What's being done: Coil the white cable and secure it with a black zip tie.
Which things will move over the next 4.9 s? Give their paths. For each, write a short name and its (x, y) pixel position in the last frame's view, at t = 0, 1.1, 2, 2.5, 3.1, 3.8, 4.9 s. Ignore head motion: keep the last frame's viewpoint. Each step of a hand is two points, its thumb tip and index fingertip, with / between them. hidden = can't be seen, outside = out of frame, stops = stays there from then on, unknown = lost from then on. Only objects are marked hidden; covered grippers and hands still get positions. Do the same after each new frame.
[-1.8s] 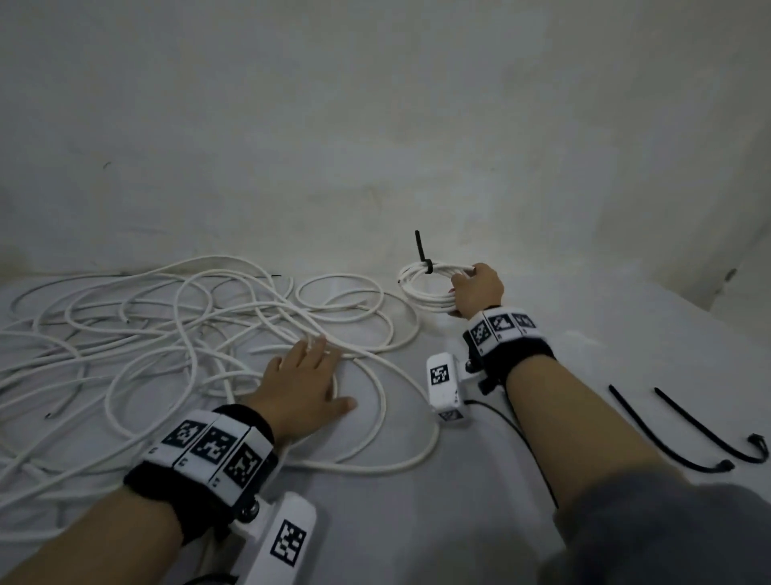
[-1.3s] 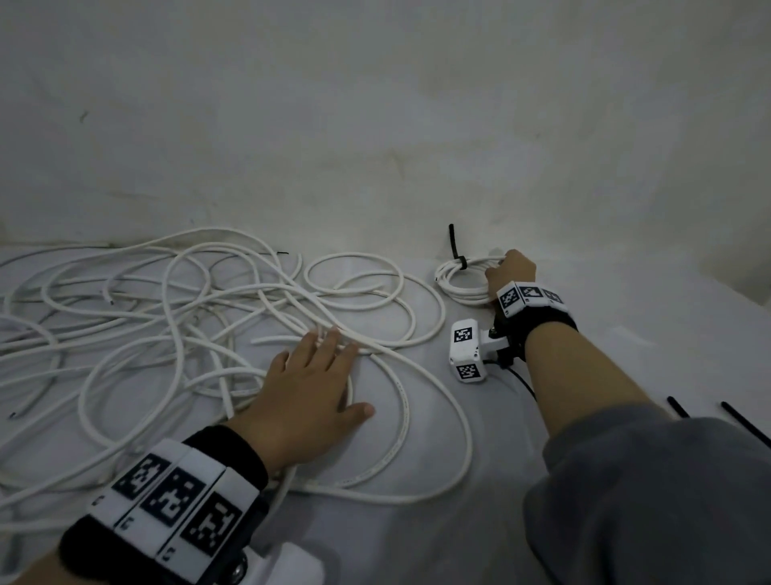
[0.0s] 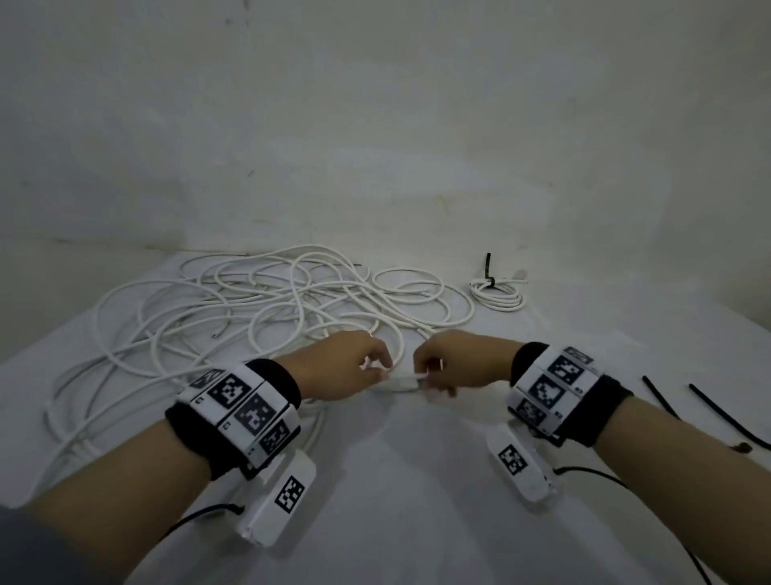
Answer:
long white cable: (402, 376) (348, 323) (328, 236) (345, 222) (226, 186) (211, 160) (240, 156)
left hand: (386, 373)/(390, 367) (310, 325)/(312, 325) (250, 334)/(268, 327) (252, 292)/(256, 300) (160, 271)/(165, 295) (125, 181)/(142, 211) (118, 136)/(152, 173)
right hand: (422, 383)/(428, 385) (384, 315)/(380, 315) (393, 214)/(391, 220) (297, 292)/(284, 268) (306, 135)/(308, 170) (300, 159)/(277, 160) (366, 290)/(360, 282)

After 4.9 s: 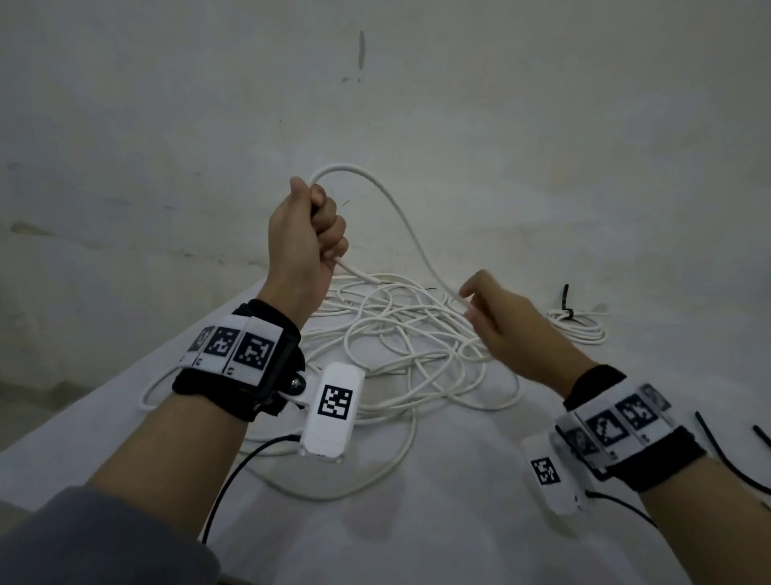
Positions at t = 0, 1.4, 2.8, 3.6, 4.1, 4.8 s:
long white cable: (379, 193) (494, 259) (424, 212) (471, 250) (494, 273) (503, 269)
left hand: (294, 178)/(319, 206) (482, 222)/(483, 261) (380, 197)/(392, 210) (454, 221)/(463, 246) (478, 226)/(486, 262) (480, 221)/(491, 246)
right hand: (466, 310)/(463, 302) (522, 228)/(513, 226) (522, 271)/(525, 272) (479, 284)/(468, 281) (513, 241)/(505, 247) (547, 237)/(523, 269)

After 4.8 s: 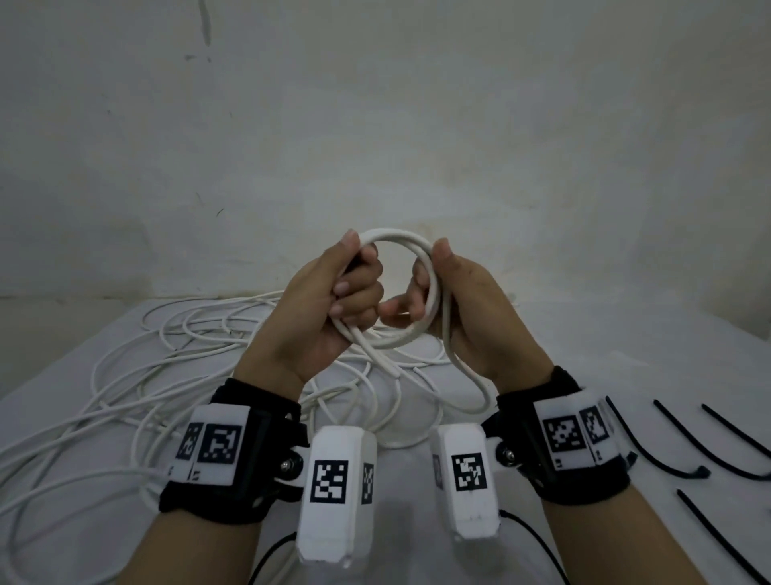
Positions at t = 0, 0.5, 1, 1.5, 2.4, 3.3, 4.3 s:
long white cable: (392, 289) (392, 300) (397, 290) (303, 242) (359, 276) (400, 313) (394, 311)
left hand: (356, 228)/(371, 262) (361, 239)/(351, 280) (352, 237)/(368, 277) (237, 214)/(256, 244) (333, 234)/(343, 271) (373, 240)/(370, 286) (351, 218)/(346, 281)
right hand: (438, 243)/(416, 285) (424, 237)/(424, 284) (440, 229)/(434, 275) (432, 277)/(429, 274) (369, 293)/(408, 283) (432, 246)/(420, 282) (410, 237)/(425, 283)

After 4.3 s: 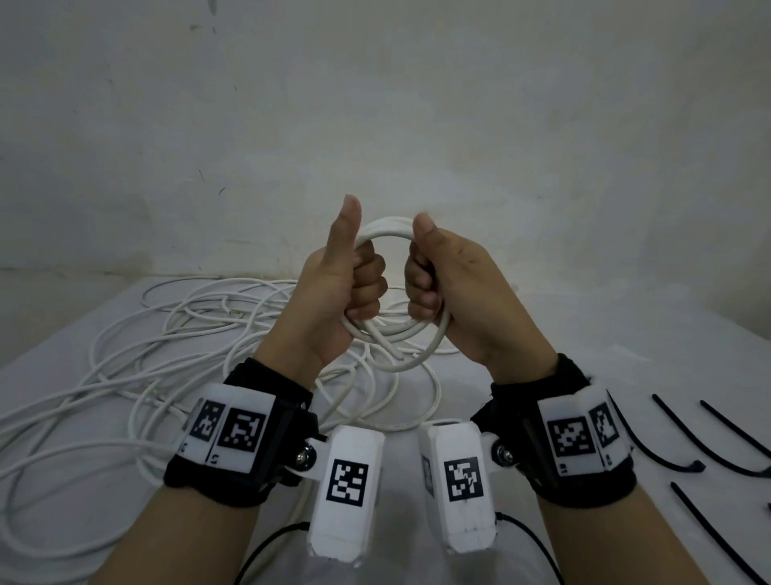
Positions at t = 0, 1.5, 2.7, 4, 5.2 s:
long white cable: (395, 292) (410, 289) (371, 300) (378, 275) (431, 271)
left hand: (354, 193)/(347, 260) (364, 262)/(378, 256) (369, 224)/(387, 263) (370, 202)/(355, 251) (379, 301)/(377, 328)
right hand: (414, 216)/(427, 265) (445, 234)/(461, 278) (386, 258)/(384, 243) (398, 236)/(403, 254) (480, 203)/(495, 260)

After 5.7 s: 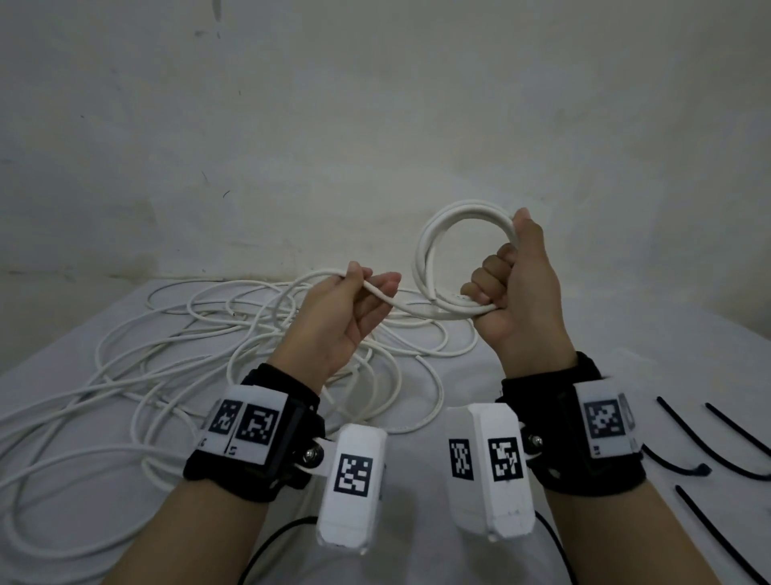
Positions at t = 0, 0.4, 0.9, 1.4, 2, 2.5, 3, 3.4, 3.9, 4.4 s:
long white cable: (460, 259) (418, 286) (399, 302) (381, 311) (387, 300) (397, 287) (410, 278) (430, 250) (419, 254) (399, 261)
left hand: (357, 260)/(371, 272) (341, 236)/(375, 254) (361, 241)/(389, 268) (380, 248)/(385, 276) (386, 238)/(379, 268) (372, 228)/(383, 249) (379, 228)/(402, 245) (382, 294)/(390, 292) (395, 267)/(408, 256) (376, 266)/(390, 260)
right hand: (515, 210)/(521, 263) (455, 230)/(471, 274) (424, 241)/(448, 285) (388, 250)/(415, 221) (399, 264)/(409, 246) (424, 238)/(411, 228) (455, 221)/(432, 215) (490, 216)/(468, 202) (481, 220)/(462, 204) (462, 216)/(440, 203)

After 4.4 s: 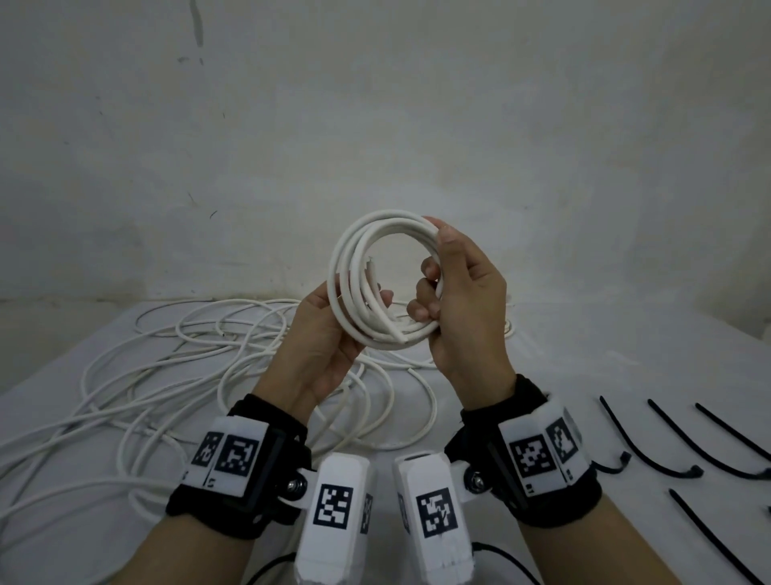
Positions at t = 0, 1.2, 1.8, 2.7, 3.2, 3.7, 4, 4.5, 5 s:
long white cable: (384, 279) (389, 266) (408, 280) (401, 297) (400, 307) (402, 317) (394, 302) (378, 300) (381, 307)
left hand: (361, 285)/(376, 278) (360, 269)/(379, 274) (383, 280)/(399, 284) (379, 279)/(398, 301) (377, 284)/(400, 306) (381, 291)/(395, 308) (365, 278)/(380, 291) (353, 268)/(380, 276) (352, 258)/(363, 254)
right hand: (444, 232)/(422, 221) (443, 236)/(430, 218) (442, 258)/(448, 218) (410, 279)/(394, 238) (402, 270)/(400, 270) (405, 267)/(414, 262) (404, 272)/(400, 259) (403, 265)/(394, 220) (406, 271)/(388, 262)

